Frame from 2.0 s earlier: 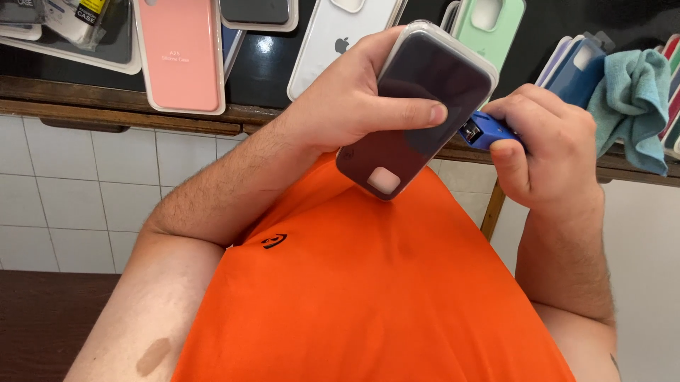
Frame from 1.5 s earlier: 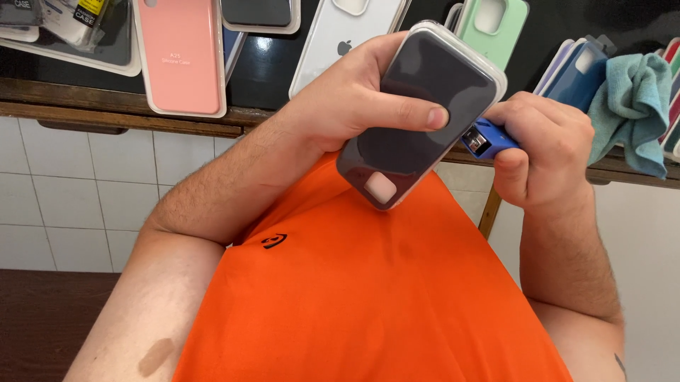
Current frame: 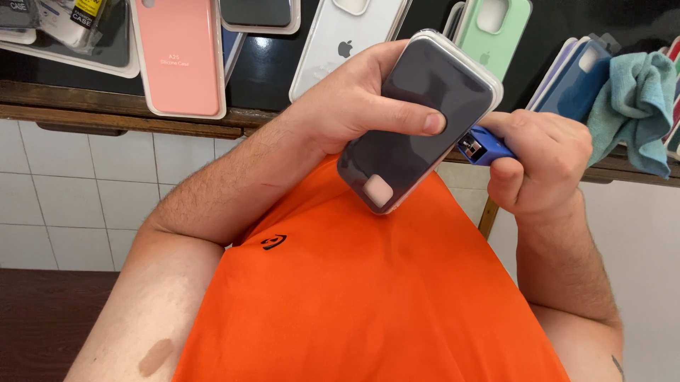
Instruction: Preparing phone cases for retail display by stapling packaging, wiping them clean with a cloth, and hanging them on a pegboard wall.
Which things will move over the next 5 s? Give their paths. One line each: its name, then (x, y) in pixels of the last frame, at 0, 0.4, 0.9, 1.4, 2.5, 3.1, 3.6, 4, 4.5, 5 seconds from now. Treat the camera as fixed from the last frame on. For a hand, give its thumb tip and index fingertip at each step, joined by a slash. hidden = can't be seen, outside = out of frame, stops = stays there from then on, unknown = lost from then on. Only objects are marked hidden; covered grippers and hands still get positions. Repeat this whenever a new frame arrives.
packaged dark gray phone case: (420, 121) (418, 120) (424, 122) (427, 124) (443, 123) (443, 125) (442, 130) (448, 132) (448, 116) (447, 109)
blue stapler: (486, 146) (499, 143) (547, 150) (547, 140) (494, 184) (483, 187) (478, 190) stops
left hand: (439, 124)/(453, 83) (435, 121)/(446, 83) (437, 119)/(449, 80) (436, 125)/(452, 85) (438, 148)/(448, 100) (441, 152)/(446, 109) (442, 159)/(454, 114) (443, 163)/(456, 115) (441, 144)/(440, 104) (438, 131)/(441, 93)
right hand: (503, 161)/(475, 127) (530, 156)/(486, 130) (470, 156)/(515, 130) (464, 144)/(505, 125) (469, 182)/(477, 169) (466, 184)/(465, 171) (475, 182)/(467, 169) (483, 189)/(466, 170) (467, 193)/(460, 175) (459, 188)/(461, 173)

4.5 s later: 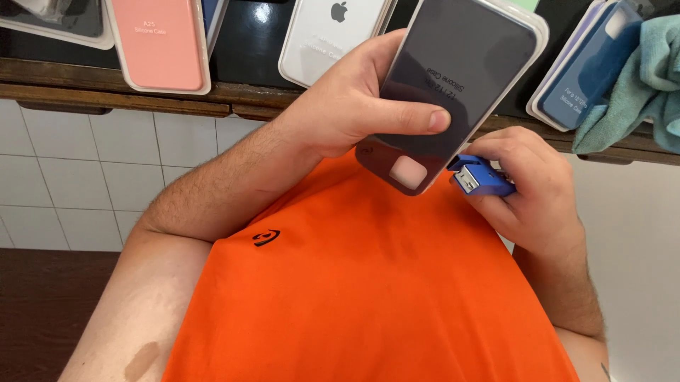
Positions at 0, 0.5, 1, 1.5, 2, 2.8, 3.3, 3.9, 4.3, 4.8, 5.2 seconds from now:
packaged dark gray phone case: (453, 88) (451, 80) (447, 69) (446, 65) (440, 74) (430, 84) (428, 99) (479, 124) (535, 64) (460, 57) (434, 43)
blue stapler: (481, 177) (480, 174) (533, 149) (559, 132) (553, 146) (533, 163) (524, 128) (624, 152) (629, 117) (555, 80) (503, 111)
left hand: (443, 120)/(444, 74) (441, 105)/(446, 62) (438, 96)/(446, 41) (447, 107)/(454, 56) (453, 101)/outside (441, 123)/outside (415, 154)/outside (435, 116)/(472, 60) (468, 136)/(487, 135) (447, 107)/(468, 15) (425, 88)/(419, 37)
right hand: (473, 175)/(465, 155) (464, 170)/(466, 154) (462, 161)/(487, 144) (483, 142)/(508, 124) (480, 142)/(511, 131) (459, 160)/(493, 148) (462, 142)/(485, 123) (536, 121)/(593, 119) (557, 121)/(568, 105) (472, 94)/(508, 76) (473, 116)/(477, 108)

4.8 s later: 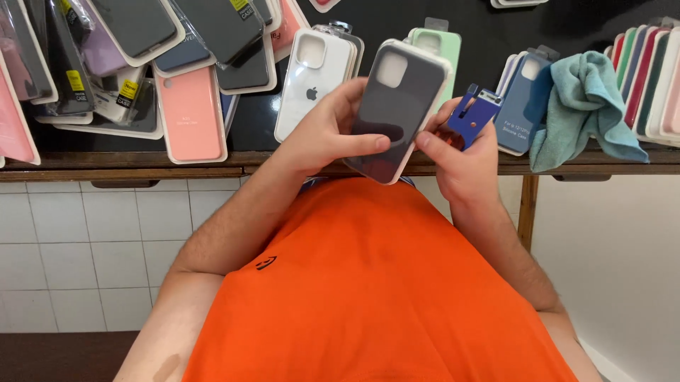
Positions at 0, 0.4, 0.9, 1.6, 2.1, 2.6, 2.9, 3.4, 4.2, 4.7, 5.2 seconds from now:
packaged dark gray phone case: (396, 111) (374, 105) (379, 96) (380, 99) (380, 102) (380, 107) (381, 109) (384, 113) (381, 109) (402, 103) (381, 92)
blue stapler: (473, 117) (443, 144) (425, 141) (422, 149) (425, 148) (433, 138) (436, 136) (436, 140) (467, 121) (490, 107) (493, 139)
left hand: (389, 145)/(393, 84) (374, 135)/(364, 103) (377, 119)/(378, 80) (375, 123)/(377, 89) (374, 124)/(380, 86) (375, 129)/(380, 90) (374, 131)/(382, 93) (379, 135)/(386, 99) (373, 135)/(381, 97) (407, 155)/(377, 68) (380, 129)/(362, 57)
right hand: (416, 135)/(439, 119) (421, 151)/(424, 145) (412, 151)/(410, 133) (410, 156)/(416, 135) (409, 154)/(409, 137) (423, 143)/(419, 133) (426, 141)/(421, 132) (429, 144)/(426, 131) (438, 129)/(445, 119) (428, 117)/(448, 110) (439, 147)/(454, 138)

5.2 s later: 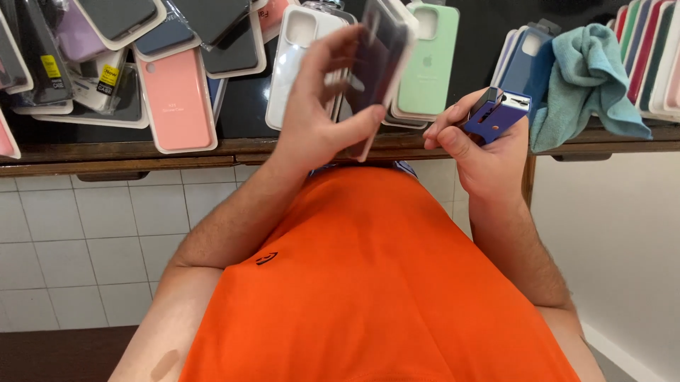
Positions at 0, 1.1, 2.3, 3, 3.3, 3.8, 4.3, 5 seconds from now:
packaged dark gray phone case: (378, 69) (505, 80) (495, 51) stops
blue stapler: (496, 117) outside (676, 124) outside (643, 62) (616, 91) outside outside
left hand: (378, 108)/(358, 30) (502, 70)/(501, 30) (468, 71)/(466, 5) (533, 134)/(540, 49) (541, 142)/(538, 80) (514, 146)/(522, 88) outside outside
right hand: (440, 128)/(455, 118) (630, 176)/(623, 173) (557, 146)/(558, 143) (569, 108)/(568, 67) (532, 117)/(550, 59) (516, 137)/(512, 75) (568, 127)/(559, 96) (583, 97)/(600, 55)

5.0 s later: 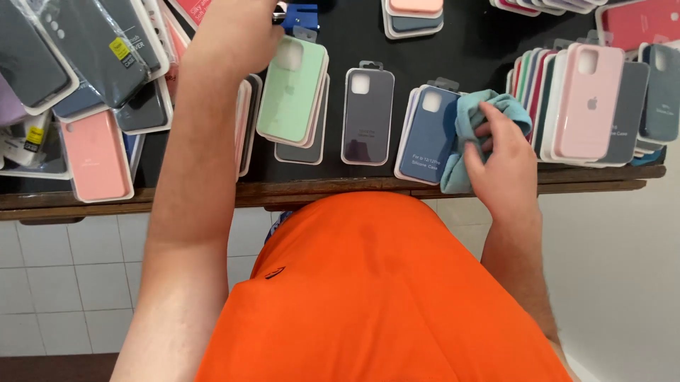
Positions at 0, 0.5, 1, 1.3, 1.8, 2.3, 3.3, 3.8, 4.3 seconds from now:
blue stapler: (299, 19) (293, 24) (286, 31) stops
teal microfiber cloth: (478, 133) (524, 182) (570, 230) (462, 120) (475, 102) (446, 113) (505, 209) (501, 209) (506, 199)
packaged blue phone case: (429, 135) (435, 132) (431, 109) (413, 139) (434, 80) (419, 70) (362, 90) (375, 113) (372, 106)
left hand: (277, 29)/outside (449, 137)/(426, 85) (416, 133)/(419, 113) (420, 108)/(456, 106) (419, 83)/(452, 116) (409, 88)/(444, 124) (351, 75)/(356, 54) (360, 93)/(368, 57) (397, 159)/(405, 93)

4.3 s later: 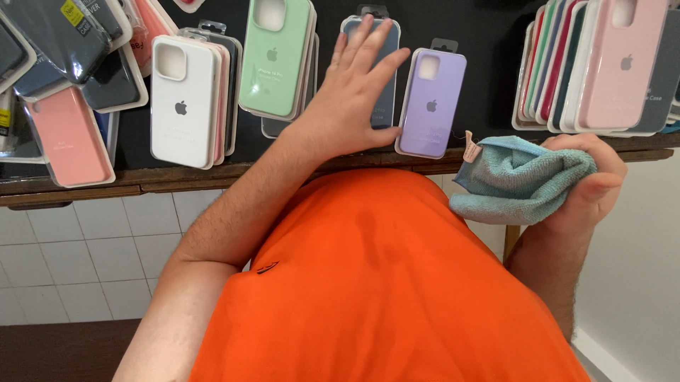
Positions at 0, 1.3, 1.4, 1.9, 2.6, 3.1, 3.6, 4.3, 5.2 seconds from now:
teal microfiber cloth: (521, 179) (471, 154) (522, 119) (452, 65) (431, 157) (482, 124) stops
packaged lavender phone case: (431, 104) (448, 62) (439, 65) (435, 39) (365, 24) (379, 92) (373, 80) (367, 76) (370, 81)
left hand: (400, 133)/(409, 56) (445, 102)/(479, 37) (427, 61)/(473, 66) (418, 44)/(475, 51) outside (362, 62)/(378, 59) (359, 71)/(338, 18) (355, 68)/(331, 18) (419, 129)/(439, 102)
right hand: (609, 184)/(540, 157) (506, 122)/(521, 85) (575, 102)/(595, 77) (415, 123)/(469, 14) (471, 145)/(442, 138) (528, 110)/(525, 74) (371, 155)/(418, 55) (368, 136)/(402, 60) (574, 99)/(633, 59)

